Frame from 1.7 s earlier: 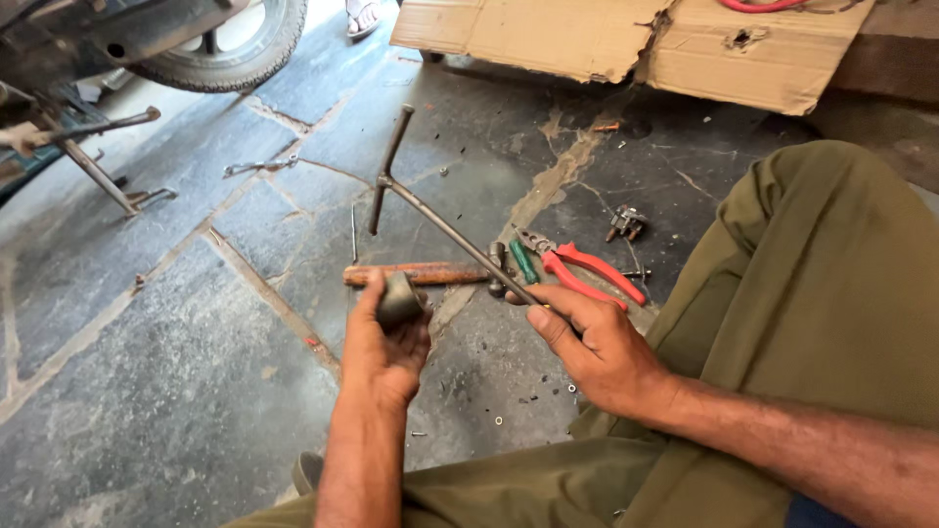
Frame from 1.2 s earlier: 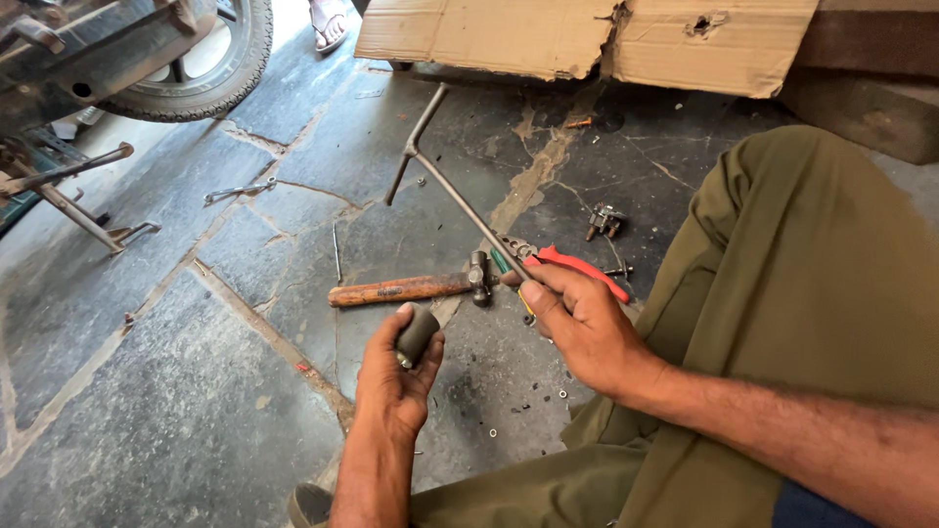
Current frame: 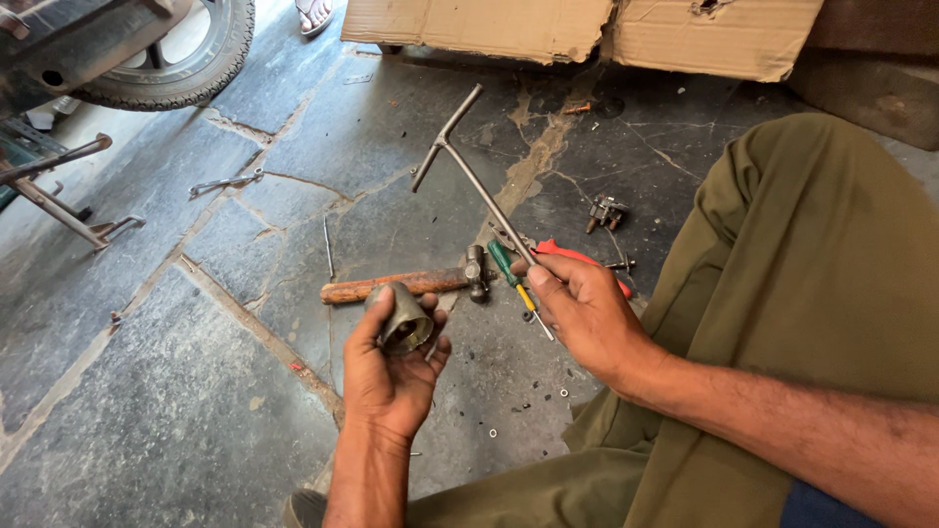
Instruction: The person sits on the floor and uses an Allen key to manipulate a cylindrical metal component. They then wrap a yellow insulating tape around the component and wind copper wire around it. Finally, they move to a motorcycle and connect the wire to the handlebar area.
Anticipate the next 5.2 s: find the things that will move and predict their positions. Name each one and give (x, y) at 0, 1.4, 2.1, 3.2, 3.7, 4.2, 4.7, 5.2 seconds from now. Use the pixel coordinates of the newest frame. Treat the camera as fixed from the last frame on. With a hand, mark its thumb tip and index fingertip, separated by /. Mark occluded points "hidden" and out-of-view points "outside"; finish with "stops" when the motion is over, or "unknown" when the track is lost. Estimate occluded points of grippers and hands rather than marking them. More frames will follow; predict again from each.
metal T-handle socket wrench: (493, 208) (391, 307) (421, 368) (411, 280) (400, 353) (409, 348) (386, 314) (426, 282)
grey cylindrical metal housing: (402, 320) (309, 316) (306, 329) (300, 330) stops
left hand: (390, 300)/(404, 296) (365, 295)/(320, 279) (364, 310)/(312, 289) (348, 312)/(310, 294) (347, 308)/(312, 290) (349, 305)/(313, 288) (351, 311)/(308, 290) (353, 314)/(305, 293)
right hand: (535, 272)/(512, 276) (502, 376)/(471, 329) (490, 403)/(456, 356) (498, 375)/(475, 322) (481, 380)/(447, 332) (488, 384)/(455, 342) (499, 375)/(471, 333) (494, 373)/(467, 311)

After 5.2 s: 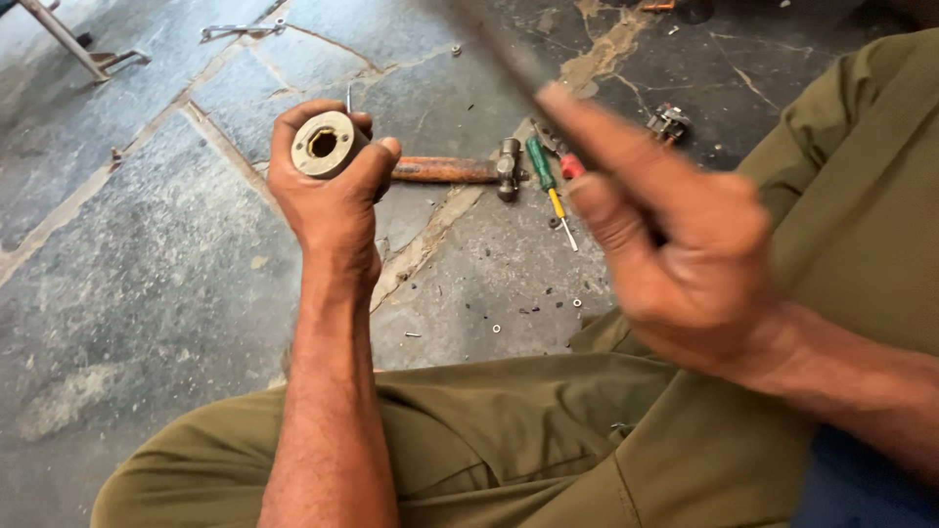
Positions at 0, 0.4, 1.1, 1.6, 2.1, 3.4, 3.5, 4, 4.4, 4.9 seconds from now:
metal T-handle socket wrench: (506, 66) (466, 85) (441, 165) (419, 130) (493, 59) (505, 202) (505, 214) (508, 218) (528, 217) (528, 217)
grey cylindrical metal housing: (329, 147) (330, 147) (317, 152) (323, 160) (340, 158) (424, 254) (428, 275) (446, 285) (446, 285) (473, 290)
copper wire coil on yellow spool: hidden hidden hidden hidden hidden (470, 251) (470, 251) (467, 255) (425, 211) (342, 192)
left hand: (388, 146)/(338, 111) (384, 143)/(339, 112) (375, 141)/(330, 113) (383, 158)/(335, 124) (390, 155)/(344, 131) (447, 245)/(421, 252) (451, 257)/(425, 267) (482, 282)/(459, 227) (436, 215)/(412, 199) (314, 175)/(345, 180)
right hand: (564, 196)/(547, 116) (570, 215)/(553, 143) (533, 235)/(500, 177) (556, 228)/(531, 163) (564, 187)/(555, 89) (523, 221)/(514, 216) (524, 228)/(517, 220) (533, 243)/(537, 226) (489, 270)/(480, 230) (504, 310)/(460, 279)

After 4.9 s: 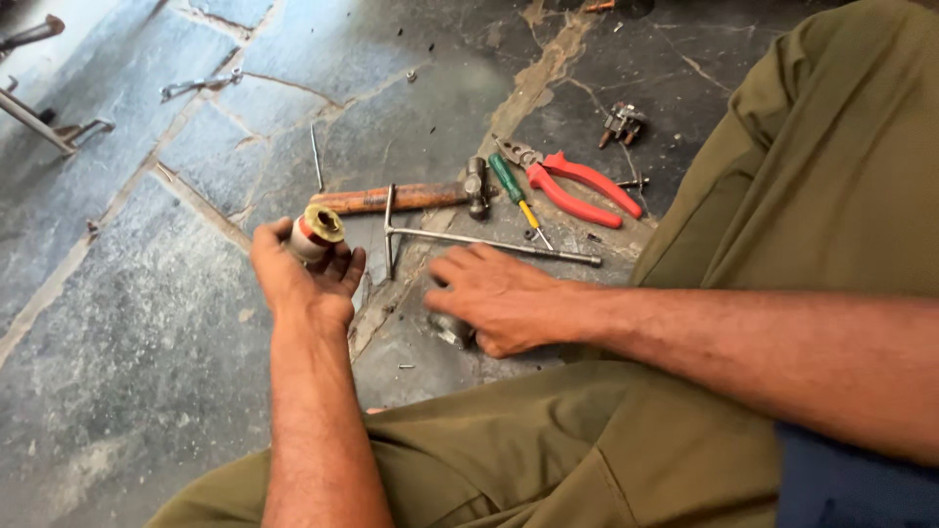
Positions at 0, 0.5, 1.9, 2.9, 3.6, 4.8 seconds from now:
grey cylindrical metal housing: (452, 321) (636, 100) hidden hidden hidden hidden
copper wire coil on yellow spool: (314, 235) (309, 246) (434, 167) (461, 171) (457, 172) (468, 177)
strip of pale yellow tape: (307, 243) (307, 261) (422, 160) (465, 175) (464, 177) (474, 183)
left hand: (284, 222)/(316, 222) (281, 230)/(317, 226) (411, 159)/(432, 155) (472, 191)/(448, 137) (468, 193)/(446, 139) (478, 197)/(457, 143)
right hand: (488, 334)/(440, 309) (642, 40)/(618, 60) (474, 165)/(455, 149) (479, 174)/(482, 163) (480, 180)/(484, 165) (491, 184)/(492, 179)

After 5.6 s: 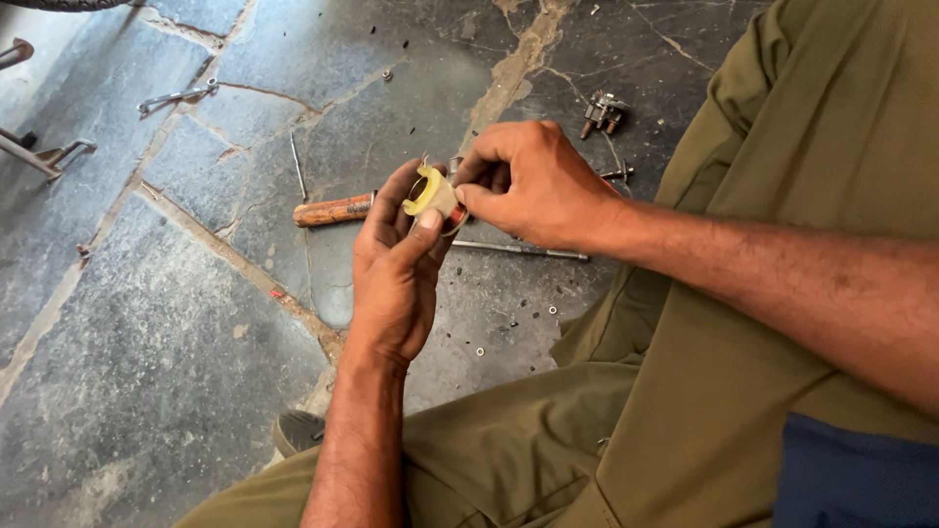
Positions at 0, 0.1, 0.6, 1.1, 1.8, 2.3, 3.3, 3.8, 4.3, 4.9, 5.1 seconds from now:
copper wire coil on yellow spool: (437, 199) (442, 197) (431, 191) (453, 205) (469, 183) (415, 179) (321, 238) (346, 237) (335, 232) (365, 221) (379, 208)
strip of pale yellow tape: (440, 201) (448, 201) (439, 193) (459, 198) (516, 119) (473, 190) (634, 113) outside (526, 10) (557, 120) (547, 142)
left hand: (435, 213)/(421, 164) (442, 214)/(427, 166) (441, 203)/(414, 165) (480, 219)/(446, 182) (477, 207)/(463, 160) (411, 175)/(401, 167) (280, 203)/(319, 204) (299, 206)/(324, 210) (302, 210)/(306, 203) (310, 202)/(363, 199) (340, 201)/(373, 195)
right hand: (466, 189)/(467, 181) (467, 195)/(479, 181) (470, 180)/(464, 187) (483, 164)/(476, 178) (547, 94)/(533, 101) (509, 133)/(507, 146) (580, 217)/(524, 199) outside unknown

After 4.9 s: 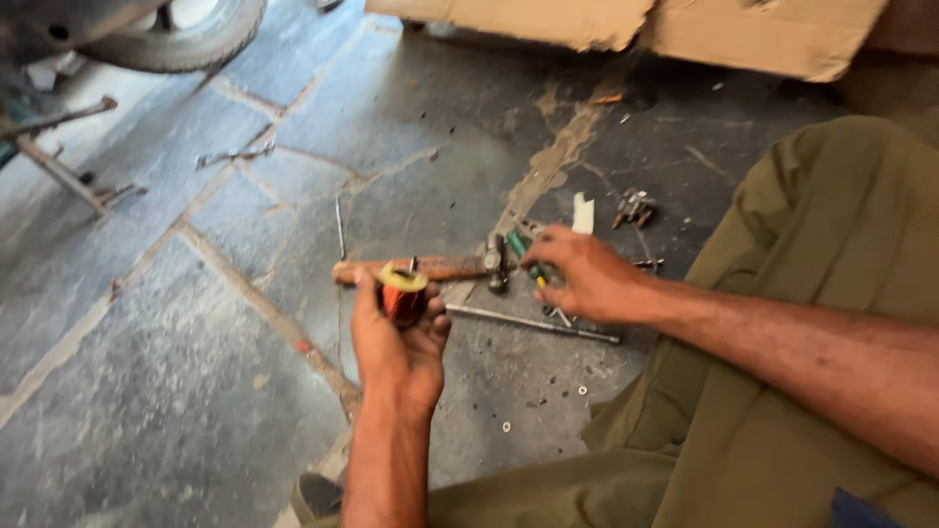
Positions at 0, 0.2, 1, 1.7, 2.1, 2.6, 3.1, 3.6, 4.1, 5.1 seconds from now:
copper wire coil on yellow spool: (402, 293) (416, 282) (459, 271) (474, 270) (475, 271) (472, 267) (486, 255) (505, 241) (498, 251) (510, 266)
strip of pale yellow tape: (582, 216) (573, 235) (528, 327) hidden hidden hidden outside stops
left hand: (355, 272)/(403, 273) (382, 273)/(412, 270) (427, 274)/(459, 263) (437, 269)/(472, 268) (442, 271)/(473, 267) (439, 268)/(461, 259) (501, 277)/(442, 226) (512, 274)/(477, 240) (499, 279)/(456, 233) (514, 297)/(482, 249)
right hand: (545, 291)/(524, 264) (523, 284)/(509, 262) (495, 274)/(479, 244) (494, 287)/(491, 258) (498, 293)/(504, 272) (496, 286)/(505, 264) (505, 255)/(481, 251) (519, 259)/(495, 211) (513, 265)/(488, 221) (520, 278)/(500, 246)

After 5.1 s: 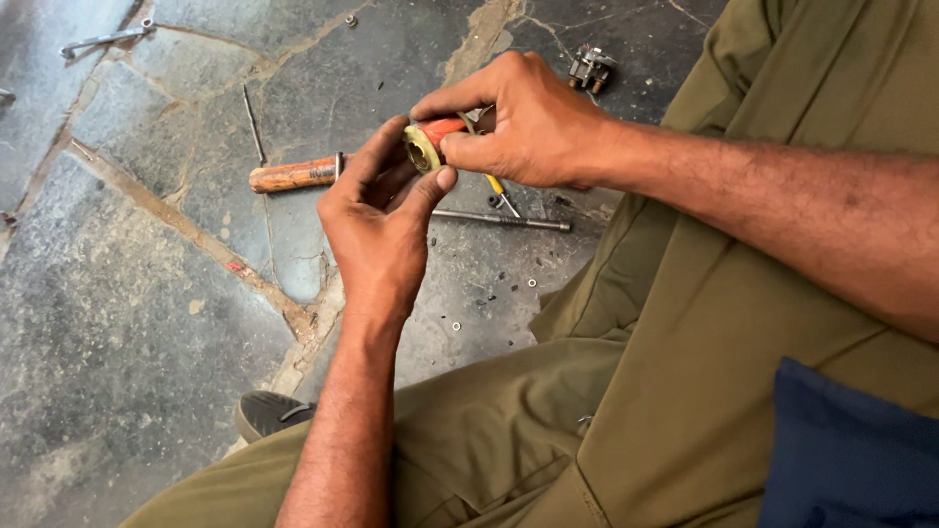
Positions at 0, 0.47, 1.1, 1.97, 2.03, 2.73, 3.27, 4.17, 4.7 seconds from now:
copper wire coil on yellow spool: (440, 139) (440, 142) (446, 154) (465, 140) (462, 135) (309, 172) (324, 206) (385, 206) (431, 221)
left hand: (449, 177)/(405, 119) (449, 176)/(407, 122) (454, 182)/(420, 132) (465, 168)/(440, 113) (453, 156)/(434, 106) (264, 158)/(293, 148) (281, 191)/(319, 175) (355, 180)/(378, 183) (371, 154)/(449, 196)
right hand: (453, 153)/(426, 113) (442, 141)/(422, 115) (448, 148)/(424, 126) (470, 137)/(450, 126) (465, 128)/(443, 91) outside (457, 151)/(445, 88) (430, 157)/(410, 102) (440, 210)/(419, 187)

